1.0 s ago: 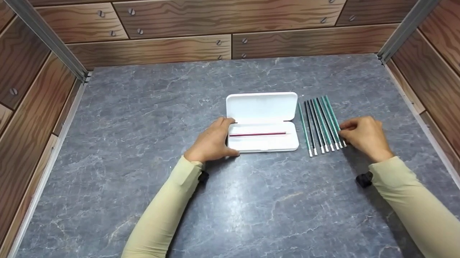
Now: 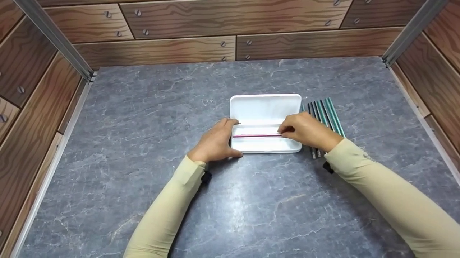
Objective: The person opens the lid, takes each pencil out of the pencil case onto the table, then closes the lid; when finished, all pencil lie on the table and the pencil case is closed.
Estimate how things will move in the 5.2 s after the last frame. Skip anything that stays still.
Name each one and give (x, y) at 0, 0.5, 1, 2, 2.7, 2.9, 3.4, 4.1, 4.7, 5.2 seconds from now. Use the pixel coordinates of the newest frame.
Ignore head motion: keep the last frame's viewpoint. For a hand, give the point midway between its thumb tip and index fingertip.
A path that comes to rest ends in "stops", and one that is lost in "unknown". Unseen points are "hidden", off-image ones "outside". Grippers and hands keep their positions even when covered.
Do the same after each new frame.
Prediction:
red and white pencil: (262, 135) (263, 132) (272, 120) (344, 119) stops
red and white pencil: hidden hidden (263, 138) (263, 138) (263, 138) (263, 138) (263, 138) (262, 138) (264, 137) (269, 127)
right hand: (286, 137) (286, 137) (298, 132) (350, 135) (349, 135) (349, 129) (296, 131) (282, 141) (282, 141) (288, 134)

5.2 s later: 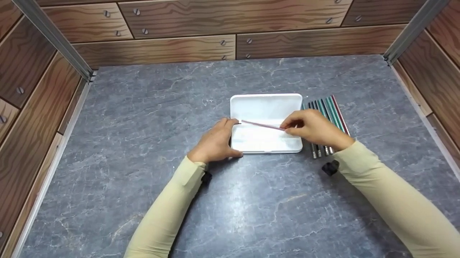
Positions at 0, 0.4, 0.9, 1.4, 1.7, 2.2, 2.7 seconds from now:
red and white pencil: (270, 127) (299, 113) (349, 116) (349, 119) (348, 120) hidden hidden
right hand: (289, 134) (319, 127) (357, 128) (354, 129) (353, 130) (318, 103) (303, 98)

